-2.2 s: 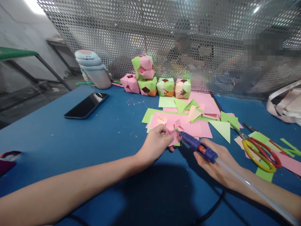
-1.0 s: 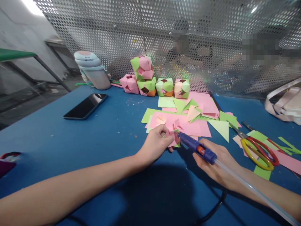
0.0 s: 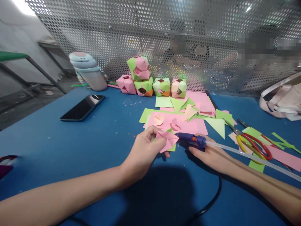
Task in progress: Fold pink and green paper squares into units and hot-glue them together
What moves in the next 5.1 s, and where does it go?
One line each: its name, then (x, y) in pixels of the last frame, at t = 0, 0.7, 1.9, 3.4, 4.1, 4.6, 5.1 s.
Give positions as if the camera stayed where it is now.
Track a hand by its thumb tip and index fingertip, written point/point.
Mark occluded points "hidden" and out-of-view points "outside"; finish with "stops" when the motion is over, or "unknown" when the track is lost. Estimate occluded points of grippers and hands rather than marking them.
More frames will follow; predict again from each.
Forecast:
blue hot glue gun: (192, 140) (186, 148) (188, 148) stops
pink and green folded paper unit: (168, 141) (187, 187) (194, 186) (197, 195) (197, 191) (193, 190) (194, 194)
left hand: (167, 142)/(164, 140) (187, 185)/(182, 179) (196, 180)/(191, 179) (198, 186)/(196, 192) (197, 181)/(192, 190) (196, 186)/(194, 185) (195, 184)/(188, 188)
right hand: (191, 147)/(185, 139) (187, 155)/(190, 154) (196, 177)/(199, 183) (202, 185)/(202, 192) (200, 186)/(196, 183) (197, 184)/(197, 188) (200, 162)/(201, 149)

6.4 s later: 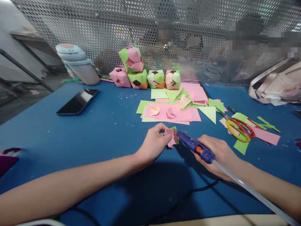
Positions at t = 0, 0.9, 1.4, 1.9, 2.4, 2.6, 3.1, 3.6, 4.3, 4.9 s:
blue hot glue gun: (196, 147) (194, 145) (195, 147) (196, 146) (195, 147) (197, 145) (197, 144) (202, 137) (195, 131) (196, 131)
pink and green folded paper unit: (173, 137) (173, 137) (174, 137) (174, 137) (173, 138) (174, 137) (174, 137) (173, 134) (176, 143) (183, 152)
left hand: (173, 136)/(170, 134) (173, 136)/(170, 135) (175, 136)/(170, 135) (172, 137)/(170, 135) (176, 136)/(171, 135) (173, 136)/(170, 135) (173, 136)/(170, 135) (172, 133)/(168, 132) (179, 140)/(171, 141) (186, 148)/(178, 149)
right hand: (198, 152)/(197, 148) (198, 152)/(198, 149) (198, 153)/(198, 149) (198, 151)/(199, 148) (198, 153)/(197, 149) (200, 150)/(199, 147) (199, 150)/(199, 148) (200, 144)/(202, 144) (194, 138)/(191, 130) (191, 154)/(192, 150)

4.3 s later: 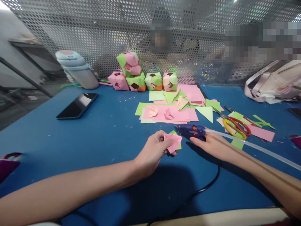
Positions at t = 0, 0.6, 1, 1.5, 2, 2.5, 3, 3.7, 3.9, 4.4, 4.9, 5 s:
blue hot glue gun: (192, 130) (192, 130) (192, 130) (192, 130) (192, 130) (192, 130) (192, 130) (192, 130) (192, 130) (193, 130) (197, 144) (195, 144)
pink and green folded paper unit: (174, 143) (181, 151) (183, 157) (186, 157) (186, 159) (187, 162) (186, 159) (183, 157) (182, 154) (178, 146) (172, 139) (172, 140)
left hand: (176, 139)/(169, 141) (184, 147)/(176, 148) (184, 147)/(182, 150) (184, 150)/(182, 151) (184, 151)/(184, 153) (185, 155)/(184, 156) (186, 152)/(183, 153) (187, 152)/(186, 151) (184, 147)/(183, 150) (180, 140)/(178, 145) (175, 134)/(172, 138) (175, 134)/(172, 138)
right hand: (191, 137)/(188, 129) (188, 152)/(189, 149) (186, 150)/(189, 153) (188, 153)/(187, 152) (192, 152)/(187, 155) (187, 155)/(188, 159) (189, 150)/(189, 157) (190, 152)/(193, 156) (190, 151)/(192, 152) (192, 137)/(190, 131) (195, 151)/(196, 145) (195, 152)/(195, 146)

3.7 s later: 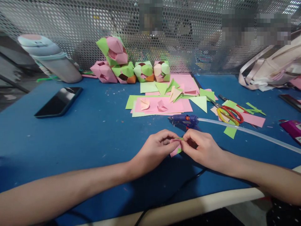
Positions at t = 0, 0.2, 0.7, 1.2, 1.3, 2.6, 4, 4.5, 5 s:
blue hot glue gun: (185, 120) (185, 120) (186, 120) (190, 133) (188, 134) (186, 138) (187, 121) stops
pink and green folded paper unit: (176, 148) (175, 144) (172, 137) (165, 131) (165, 132) (165, 133) (171, 139) (177, 145) (178, 150)
left hand: (180, 143)/(179, 141) (177, 138)/(176, 141) (173, 131)/(172, 136) (167, 126)/(165, 130) (167, 126)/(165, 130) (168, 126)/(164, 132) (174, 131)/(168, 136) (180, 137)/(177, 143) (178, 139)/(177, 143)
right hand: (183, 142)/(187, 146) (183, 141)/(185, 142) (186, 128)/(184, 121) (189, 141)/(189, 135) (188, 142)/(189, 136) (191, 141)/(191, 138) (190, 128)/(188, 124) (184, 143)/(187, 141) (183, 142)/(185, 143)

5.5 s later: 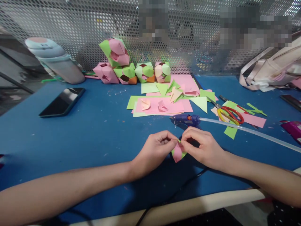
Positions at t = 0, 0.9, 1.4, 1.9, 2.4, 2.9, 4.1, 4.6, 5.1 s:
blue hot glue gun: (187, 119) (187, 119) (187, 119) (187, 120) (132, 104) hidden (104, 100) stops
pink and green folded paper unit: (178, 151) (179, 152) (179, 150) (180, 152) (173, 155) (136, 152) (123, 136) (163, 127) (171, 120)
left hand: (178, 142)/(179, 145) (178, 144)/(180, 146) (181, 141)/(180, 148) (179, 146)/(182, 151) (168, 148)/(174, 151) (137, 144)/(139, 148) (128, 128)/(124, 131) (163, 123)/(160, 124) (144, 103)/(149, 94)
right hand: (183, 143)/(185, 147) (184, 142)/(184, 148) (191, 148)/(189, 146) (191, 127)/(190, 123) (136, 111)/(140, 116) unknown

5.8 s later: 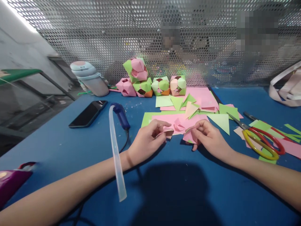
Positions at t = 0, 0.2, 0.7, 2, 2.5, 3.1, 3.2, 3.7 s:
pink and green folded paper unit: (190, 136) (189, 134) (191, 140) (186, 143) (187, 142) (191, 138) (192, 138) (190, 142)
pink and peach folded paper unit: (168, 132) (169, 132) (171, 145) (171, 140) (174, 139) (177, 138) (178, 138) (179, 147)
left hand: (166, 133)/(168, 129) (166, 138)/(165, 138) (171, 153)/(172, 143) (173, 146)/(173, 134) (171, 146)/(176, 132) (169, 141)/(175, 132) (169, 141)/(175, 133) (177, 152)/(180, 140)
right hand: (193, 129)/(195, 131) (193, 132)/(196, 132) (197, 144)/(196, 138) (193, 152)/(185, 142) (193, 151)/(185, 140) (193, 146)/(188, 133) (194, 146)/(187, 133) (193, 148)/(185, 137)

